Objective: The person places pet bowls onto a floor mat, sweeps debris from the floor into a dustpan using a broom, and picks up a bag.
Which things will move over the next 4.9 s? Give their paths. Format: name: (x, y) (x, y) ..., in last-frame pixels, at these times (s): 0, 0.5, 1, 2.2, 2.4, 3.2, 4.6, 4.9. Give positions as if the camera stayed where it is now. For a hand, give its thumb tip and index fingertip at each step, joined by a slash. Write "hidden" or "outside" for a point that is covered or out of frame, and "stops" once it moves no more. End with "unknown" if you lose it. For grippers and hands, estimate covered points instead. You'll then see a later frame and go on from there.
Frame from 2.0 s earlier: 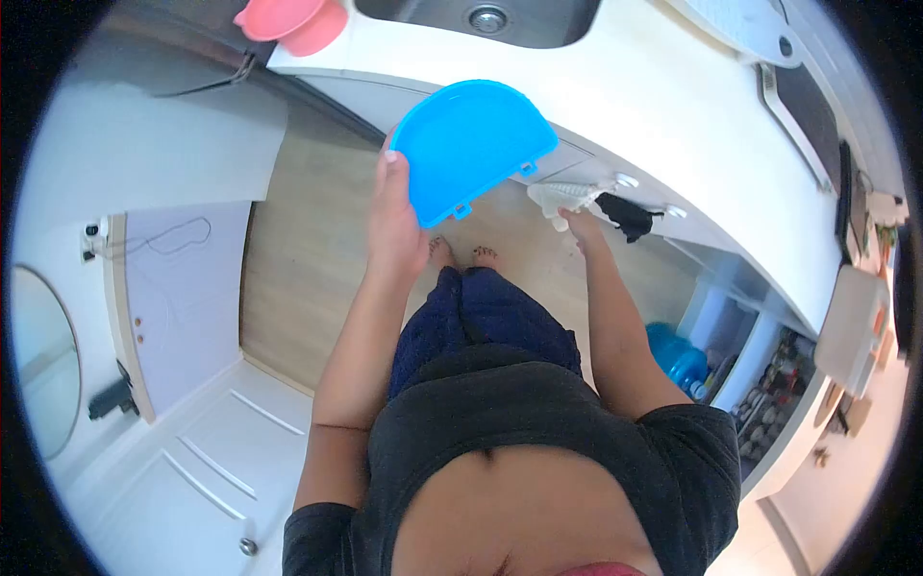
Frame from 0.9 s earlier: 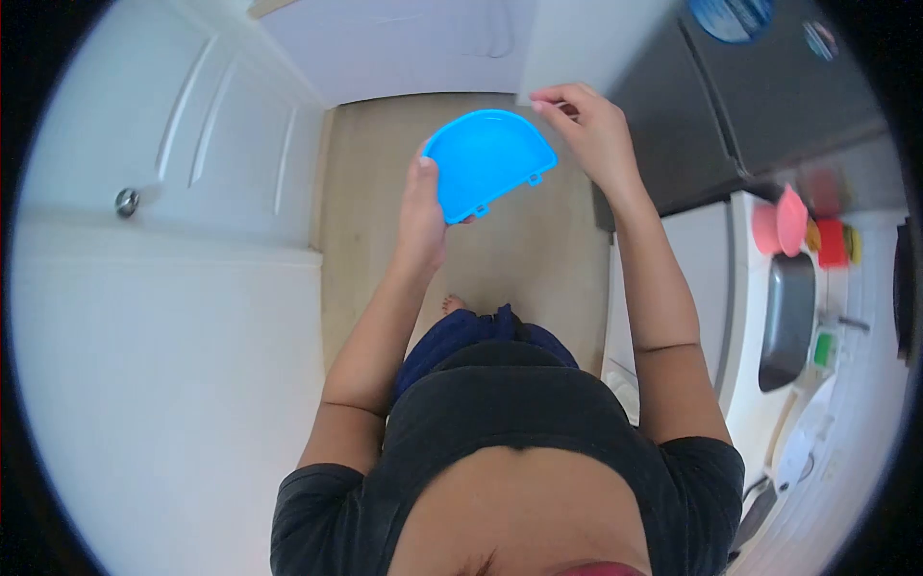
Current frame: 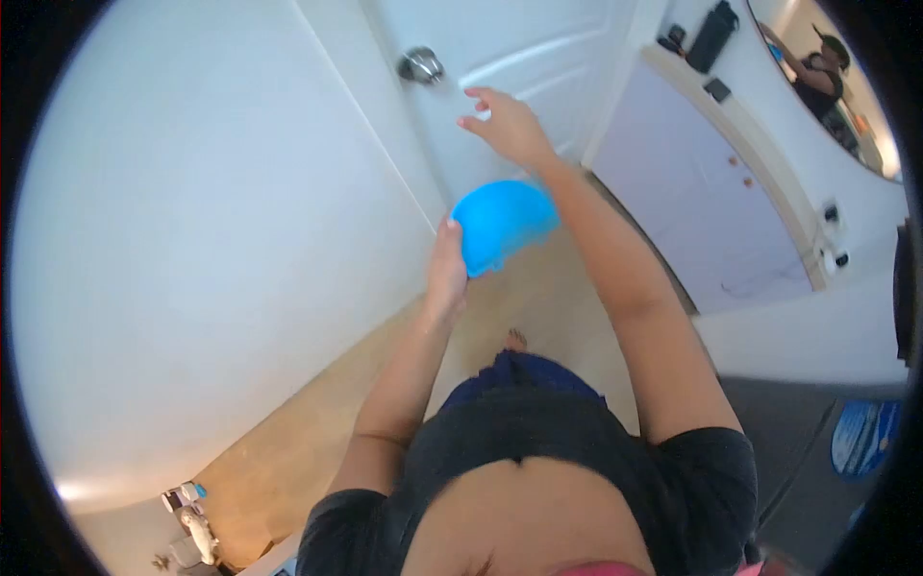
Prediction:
blue semicircular pet bowl: (500, 222) (461, 172) (458, 171) (725, 462) (726, 517) (721, 559) (698, 412) (611, 291)
pink cat-ear pet bowl: outside outside outside outside outside outside (759, 454) (713, 318)
white panelled door: (512, 79) (505, 52) (509, 58) (507, 77) stops
left hand: (449, 216)/(461, 209) (424, 167)/(435, 163) (426, 163)/(437, 162) (728, 439)/(727, 427) (736, 499)/(733, 489) (740, 543)/(731, 537) (695, 384)/(691, 372) (579, 261)/(583, 255)
right hand: (460, 123)/(470, 94) (414, 79)/(430, 59) (415, 57)/(433, 61) (772, 466)/(773, 459) (761, 529)/(763, 524) outside (784, 465)/(780, 462) (753, 320)/(749, 320)

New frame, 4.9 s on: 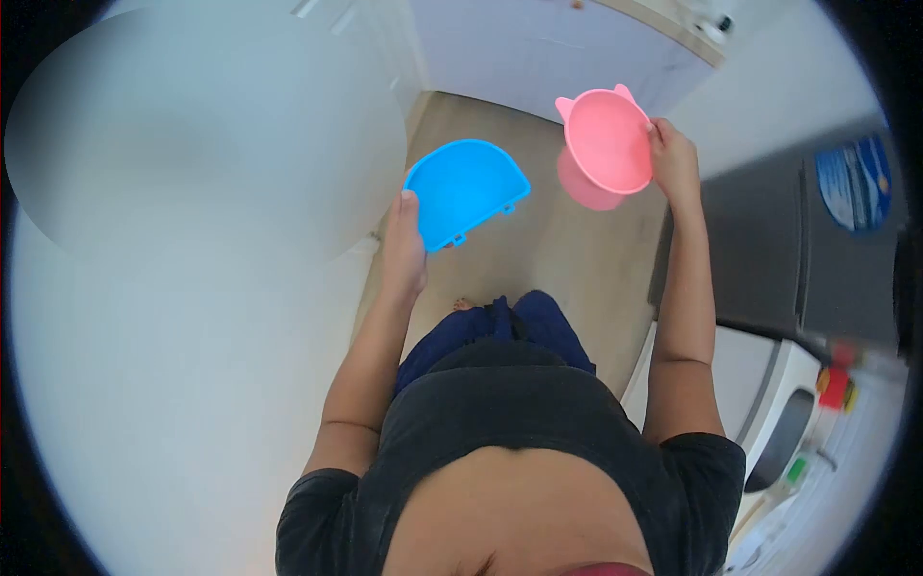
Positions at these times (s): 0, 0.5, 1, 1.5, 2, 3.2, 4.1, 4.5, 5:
blue semicircular pet bowl: (463, 190) (293, 139) (289, 101) (286, 94) (270, 95) (237, 117) (204, 159) (198, 166) (187, 166)
pink cat-ear pet bowl: (604, 145) (362, 66) (315, 41) (309, 43) (290, 48) (234, 75) (214, 125) (207, 134) (199, 128)
white panelled door: (303, 60) (303, 60) (303, 60) (296, 16) (286, 10) (241, 8) (215, 37) (214, 45) (207, 48)
left hand: (405, 189)/(418, 176) (255, 159)/(267, 151) (263, 125)/(271, 121) (264, 115)/(271, 112) (252, 112)/(258, 110) (229, 130)/(233, 136) (202, 169)/(205, 174) (197, 176)/(200, 181) (184, 177)/(187, 180)
right hand: (649, 123)/(649, 125) (376, 28)/(384, 29) (313, 10)/(320, 10) (305, 15)/(310, 15) (286, 22)/(292, 21) (225, 58)/(229, 59) (203, 113)/(207, 113) (197, 121)/(200, 120) (194, 113)/(198, 112)

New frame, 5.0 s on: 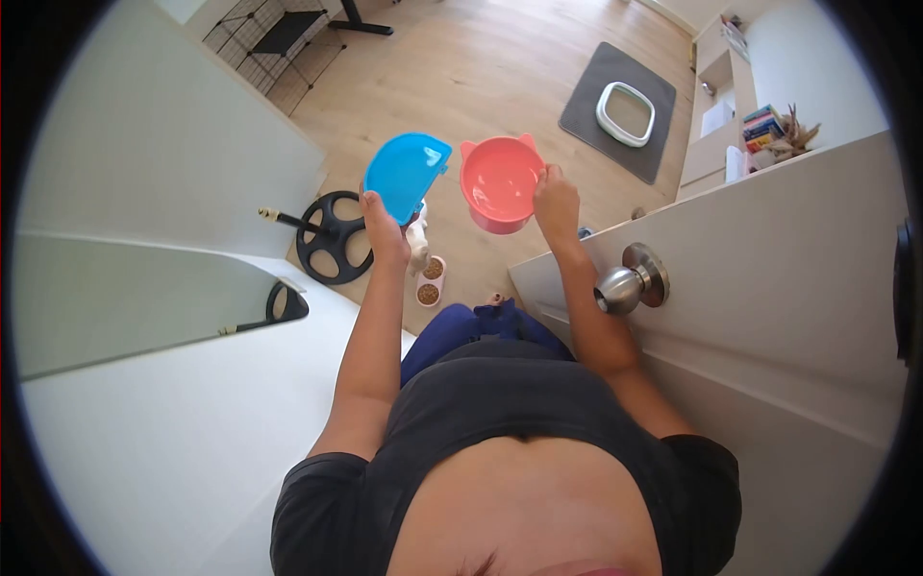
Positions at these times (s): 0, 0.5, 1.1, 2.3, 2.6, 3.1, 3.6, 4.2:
blue semicircular pet bowl: (404, 174) (458, 94) (511, 33) (593, 61) (588, 56) (589, 49) (590, 39) (582, 26)
pink cat-ear pet bowl: (502, 181) (535, 146) (588, 116) (645, 136) (645, 131) (644, 122) (647, 109) (638, 87)
white panelled door: (692, 374) (672, 372) (594, 501) stops
left hand: (366, 190)/(372, 180) (423, 94)/(428, 90) (486, 15)/(493, 20) (577, 35)/(582, 44) (571, 30)/(575, 40) (571, 25)/(577, 34) (572, 16)/(577, 25) (563, 5)/(567, 14)
right hand: (541, 171)/(543, 173) (573, 148)/(575, 156) (620, 128)/(621, 135) (671, 152)/(673, 160) unknown

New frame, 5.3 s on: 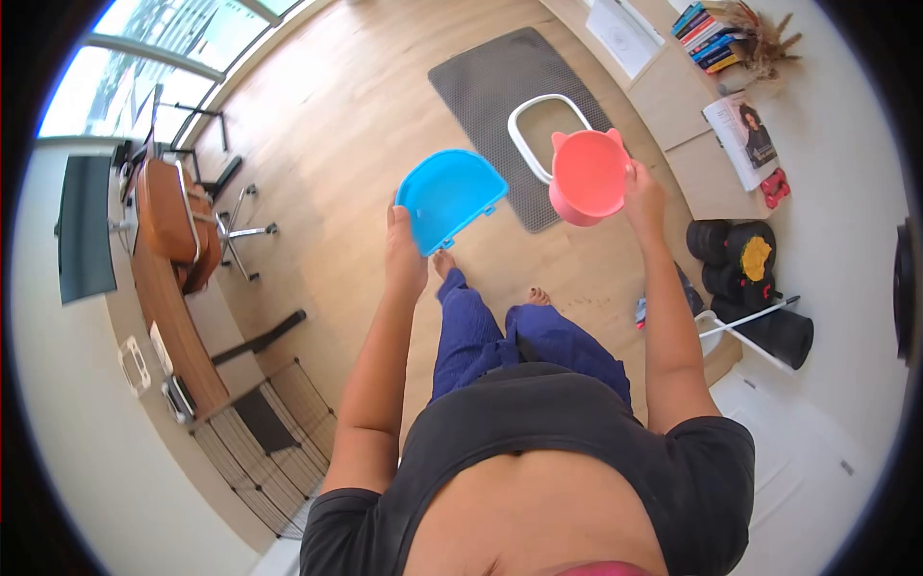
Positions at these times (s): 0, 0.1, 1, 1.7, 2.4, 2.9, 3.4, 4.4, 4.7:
blue semicircular pet bowl: (448, 196) (432, 164) outside outside (475, 5) (476, 16) (485, 23) (515, 58) (527, 70)
pink cat-ear pet bowl: (588, 176) (572, 148) (506, 9) outside (518, 37) (522, 40) stops
left hand: (395, 204)/(404, 186) (378, 170)/(390, 156) outside outside outside (464, 3)/(470, 9) (472, 9)/(479, 15) (499, 45)/(504, 48) (499, 51)/(503, 56)
right hand: (630, 164)/(629, 161) (614, 141)/(614, 139) (531, 6)/(535, 11) outside/(524, 3) (526, 43)/(529, 44) (531, 45)/(534, 47) (516, 43)/(518, 46) (521, 60)/(530, 64) (531, 66)/(541, 67)

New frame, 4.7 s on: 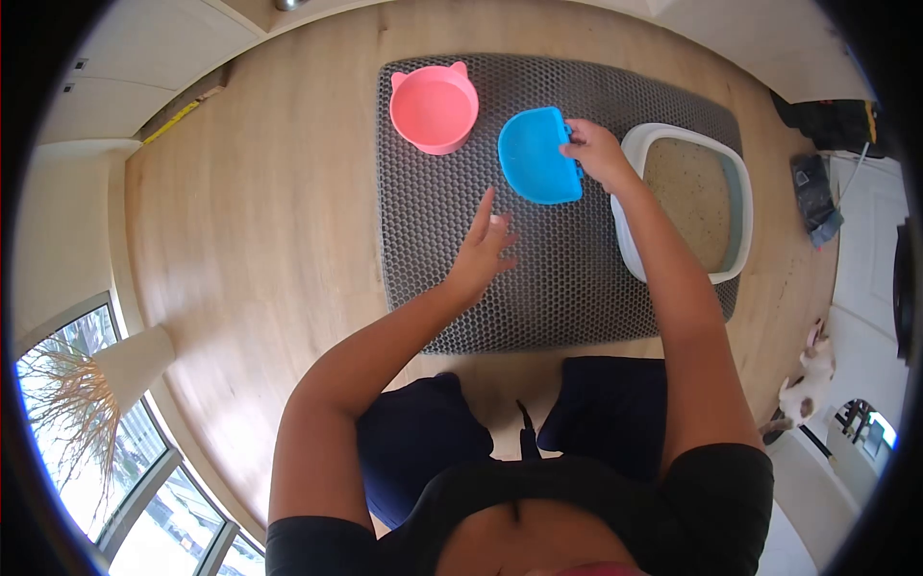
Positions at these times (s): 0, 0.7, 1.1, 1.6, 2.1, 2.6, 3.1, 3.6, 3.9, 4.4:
blue semicircular pet bowl: (539, 156) (540, 134) (535, 130) (534, 130) (534, 130) (543, 127) stops
left hand: (500, 212)/(486, 195) (473, 200)/(496, 203) (460, 205)/(483, 209) (461, 203)/(487, 208) (458, 202)/(484, 207) (531, 216)/(533, 218) (842, 489)/(830, 480) unknown
right hand: (561, 147)/(564, 123) (541, 117)/(521, 98) (531, 112)/(510, 98) (531, 110)/(507, 97) (530, 113)/(506, 98) (613, 121)/(606, 112) (858, 435)/(853, 431) unknown

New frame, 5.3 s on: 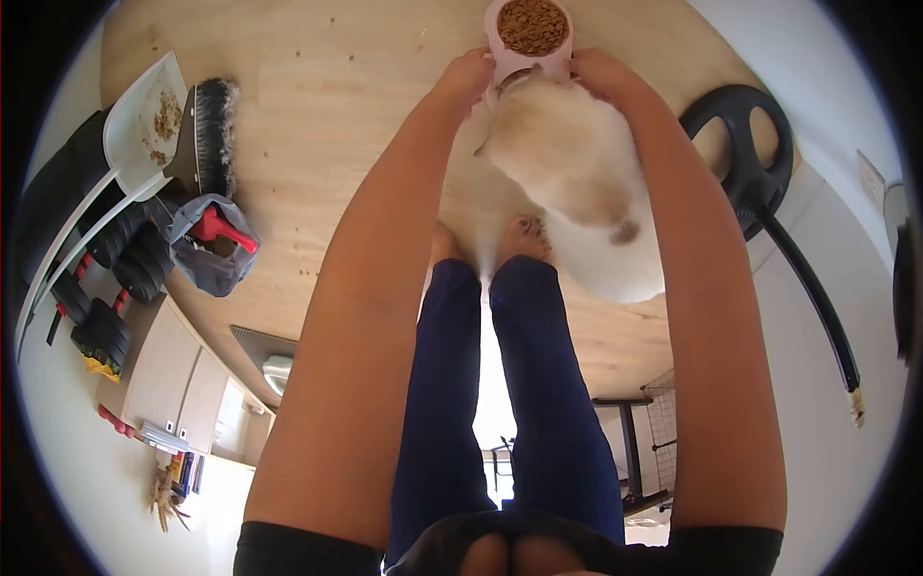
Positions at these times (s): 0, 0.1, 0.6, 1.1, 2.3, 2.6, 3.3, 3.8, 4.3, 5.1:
pale pink double pet bowl with kibble: (528, 52) (521, 55) (293, 118) (283, 479) (337, 458) (334, 424) (334, 406) stops
left hand: (498, 61)/(497, 55) (491, 62)/(493, 52) (280, 166)/(264, 124) (309, 490)/(279, 457) (347, 458)/(348, 453) (341, 426)/(342, 422) (341, 411)/(342, 406) (341, 425)/(341, 421) (331, 486)/(329, 480) (309, 535)/(304, 530)
right hand: (561, 69)/(558, 71) (560, 60)/(554, 61) (351, 66)/(362, 50) (283, 472)/(273, 442) (326, 460)/(325, 455) (324, 425)/(324, 422) (324, 408)/(324, 405) (320, 428)/(320, 425) (317, 490)/(316, 490) (335, 543)/(328, 537)

